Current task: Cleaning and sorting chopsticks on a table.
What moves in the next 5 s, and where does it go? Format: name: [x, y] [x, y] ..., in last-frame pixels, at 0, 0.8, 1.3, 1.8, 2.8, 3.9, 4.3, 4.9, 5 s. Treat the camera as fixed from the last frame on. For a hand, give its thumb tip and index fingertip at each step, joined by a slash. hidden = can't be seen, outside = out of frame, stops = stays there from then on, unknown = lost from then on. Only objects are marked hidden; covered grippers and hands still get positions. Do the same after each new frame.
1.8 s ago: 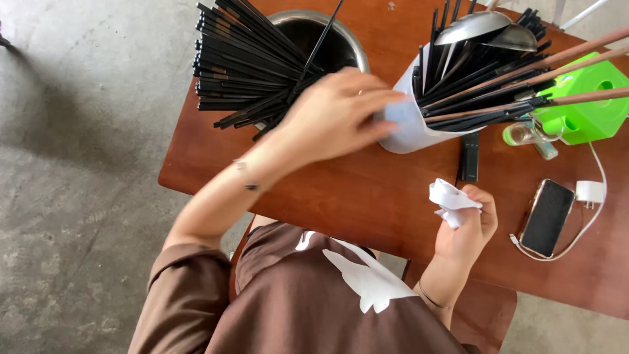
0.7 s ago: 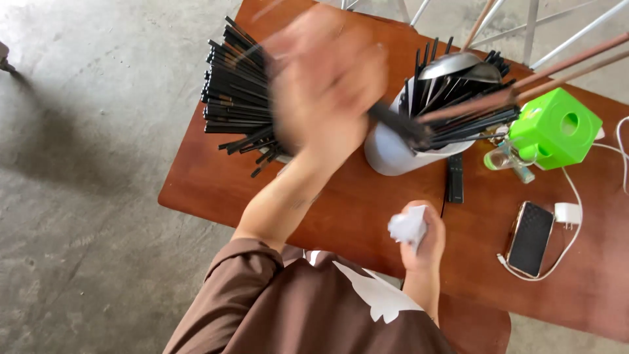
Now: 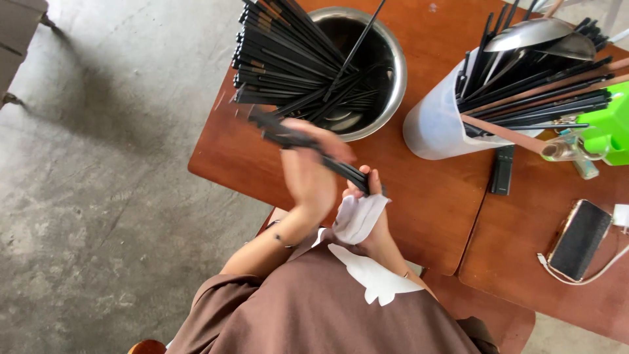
white tissue: [359, 217] [401, 212] [418, 199] [421, 217] [407, 204] [413, 210] [402, 197] [370, 178] [368, 189]
small bunch of black chopsticks: [313, 150] [378, 144] [379, 156] [350, 120] [369, 169] [342, 134] [394, 135] [356, 145] [391, 148]
left hand: [301, 146]/[311, 133] [360, 162]/[366, 157] [332, 156]/[343, 144] [339, 166]/[351, 168] [332, 186]/[326, 193] [353, 155]/[355, 150] [360, 164]/[363, 156] [355, 182]/[358, 183] [359, 191]/[359, 198]
right hand: [377, 170]/[364, 172] [407, 186]/[398, 178] [447, 180]/[436, 186] [424, 250]/[430, 234] [403, 164]/[403, 160] [427, 196]/[436, 196] [410, 198]/[431, 194] [362, 182]/[380, 160] [356, 177]/[370, 156]

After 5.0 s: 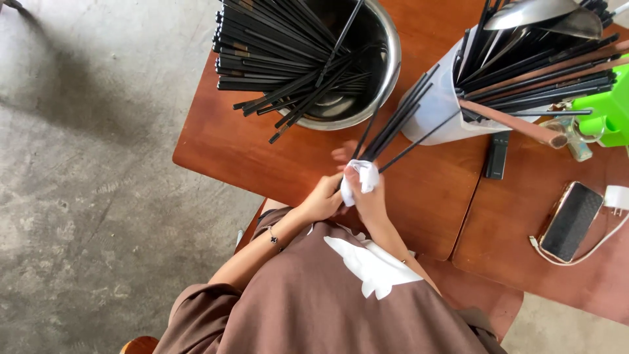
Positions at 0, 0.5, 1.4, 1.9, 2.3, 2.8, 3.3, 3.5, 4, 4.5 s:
white tissue: [361, 180] [426, 155] [373, 151] [351, 156] [421, 175] [442, 232] [421, 213] [397, 182] [398, 168] [420, 170]
small bunch of black chopsticks: [383, 136] [368, 174] [361, 155] [378, 150] [361, 160] [364, 144] [333, 172] [399, 133] [412, 169] [434, 169]
left hand: [351, 182]/[351, 188] [332, 194]/[335, 199] [335, 181]/[331, 145] [336, 173]/[344, 146] [338, 176]/[339, 153] [339, 173]/[339, 157] [345, 149]/[342, 156] [368, 173]/[358, 165] [364, 205]/[361, 207] [364, 202]/[360, 202]
right hand: [348, 168]/[362, 145] [421, 135]/[414, 114] [361, 168]/[384, 142] [349, 173]/[353, 150] [421, 179]/[423, 165] [458, 230]/[437, 221] [438, 209]/[421, 205] [400, 175]/[399, 160] [385, 163]/[380, 178] [403, 171]/[406, 198]

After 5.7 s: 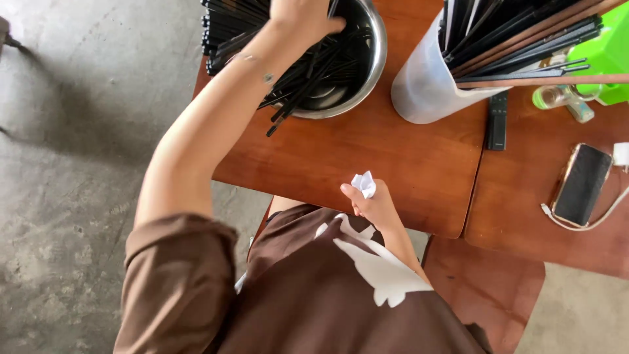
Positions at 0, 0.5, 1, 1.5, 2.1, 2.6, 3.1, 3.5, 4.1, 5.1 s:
white tissue: [364, 184] [391, 176] [383, 180] [384, 180] [388, 178] [392, 179] [392, 180] [395, 172] [456, 172] hidden
small bunch of black chopsticks: [310, 54] [297, 52] [274, 56] hidden hidden hidden hidden hidden hidden hidden
large pile of gold-banded black chopsticks: [251, 44] [265, 17] [286, 13] [283, 27] [267, 18] [263, 20] [255, 24] [257, 29] [243, 39] [243, 39]
thick bundle of black chopsticks: hidden hidden hidden hidden hidden hidden hidden hidden [509, 38] [523, 34]
translucent plastic utensil holder: [440, 75] [440, 75] [440, 75] [440, 75] [440, 75] [440, 75] [440, 75] [440, 75] [440, 75] [443, 53]
left hand: [342, 19]/[325, 2] [319, 87]/[299, 45] [267, 63]/[298, 51] [245, 43]/[270, 30] [281, 83]/[344, 48] [290, 84]/[335, 54] [295, 103]/[341, 65] [321, 100]/[343, 60] outside/[455, 3] [438, 92]/[397, 3]
right hand: [346, 188]/[358, 203] [371, 175]/[378, 187] [363, 181]/[372, 194] [365, 180]/[373, 192] [368, 178]/[377, 189] [371, 176]/[382, 190] [371, 177]/[382, 191] [386, 166]/[379, 164] [454, 167]/[446, 141] [507, 20]/outside

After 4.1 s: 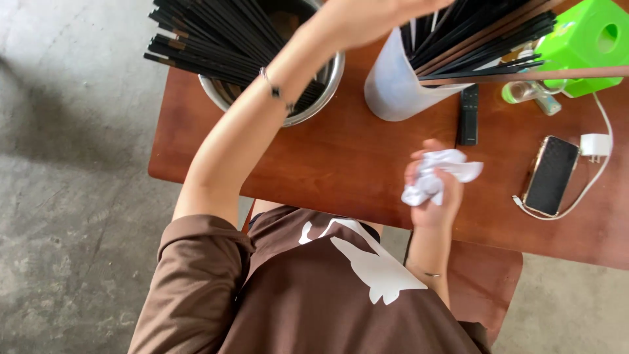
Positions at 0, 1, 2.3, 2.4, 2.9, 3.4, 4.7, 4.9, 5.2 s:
white tissue: [439, 175] hidden outside [537, 193] [394, 157] [421, 151] [382, 184] stops
thick bundle of black chopsticks: [486, 44] [500, 41] [546, 216] [459, 189] [330, 124] [335, 113] [344, 117] stops
translucent plastic utensil holder: [411, 74] [424, 58] [417, 48] stops
left hand: [444, 3]/[433, 8] [420, 96]/[376, 8] [396, 187]/[381, 107] [356, 169]/[358, 120] [343, 142]/[337, 100] [320, 143]/[323, 130] [334, 147]/[340, 136] [336, 136]/[339, 129] [336, 136]/[337, 131]
right hand: [438, 170]/[429, 144] [483, 27]/[508, 4] outside [613, 159]/[591, 169] [401, 139]/[407, 127] [427, 159]/[435, 163] [388, 166]/[379, 168] stops

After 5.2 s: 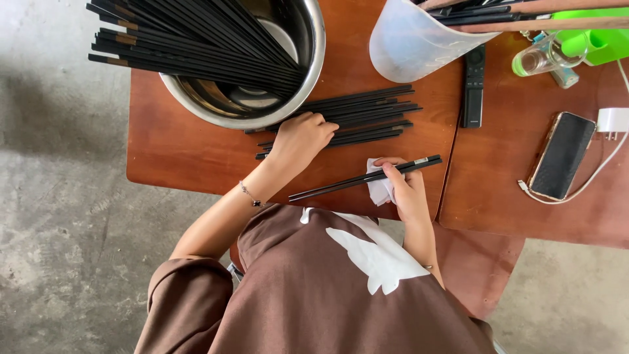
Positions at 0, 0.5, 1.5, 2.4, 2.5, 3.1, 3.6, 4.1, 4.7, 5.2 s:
white tissue: [379, 183] [381, 181] [378, 175] [389, 174] [418, 170] [416, 199] [445, 189] [415, 165] [362, 175] [357, 197]
thick bundle of black chopsticks: [339, 116] [337, 116] [337, 113] [330, 127] stops
handful of silver-banded black chopsticks: [366, 178] [365, 178] [367, 177] [405, 173] [437, 183] [395, 202] [362, 101] [385, 192] [388, 150] [390, 166]
left hand: [331, 135]/[332, 129] [334, 146]/[331, 131] [331, 135]/[334, 129] [363, 190]/[375, 164] [352, 194]/[359, 174] [350, 174]/[373, 176] [379, 145]/[367, 154] [373, 175]/[357, 176] [360, 194]/[373, 195] [353, 211]/[356, 208]
right hand: [387, 165]/[377, 166] [388, 164]/[377, 164] [389, 161]/[381, 165] [403, 166]/[408, 162] [437, 172]/[443, 171] [395, 234]/[402, 223] [438, 180]/[447, 174] [425, 184]/[425, 141] [365, 184]/[353, 166] [347, 184]/[346, 190]

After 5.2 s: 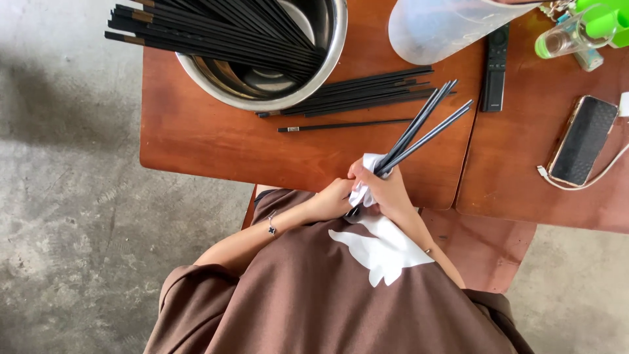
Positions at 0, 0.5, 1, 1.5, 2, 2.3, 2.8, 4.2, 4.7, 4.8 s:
white tissue: [367, 181] [451, 150] [382, 166] [409, 152] [400, 122] [372, 145] [395, 156] [366, 147] hidden hidden
handful of silver-banded black chopsticks: [401, 149] [431, 162] [402, 130] [398, 163] [380, 157] [387, 131] [401, 154] [358, 173] [352, 164] [350, 154]
left hand: [362, 196]/[365, 193] [372, 190]/[366, 182] [367, 180]/[371, 196] [368, 205]/[370, 216] [358, 203]/[364, 209] [361, 188]/[366, 196] [369, 162]/[378, 146] [364, 175]/[374, 172] [370, 172]/[370, 163] [364, 164]/[367, 162]
right hand: [357, 167]/[356, 173] [497, 139]/[448, 157] [376, 173]/[373, 145] [402, 147]/[390, 143] [400, 117]/[387, 112] [387, 130]/[372, 133] [390, 152]/[383, 141] [344, 162]/[346, 155] [348, 169]/[347, 158] [350, 162]/[349, 152]

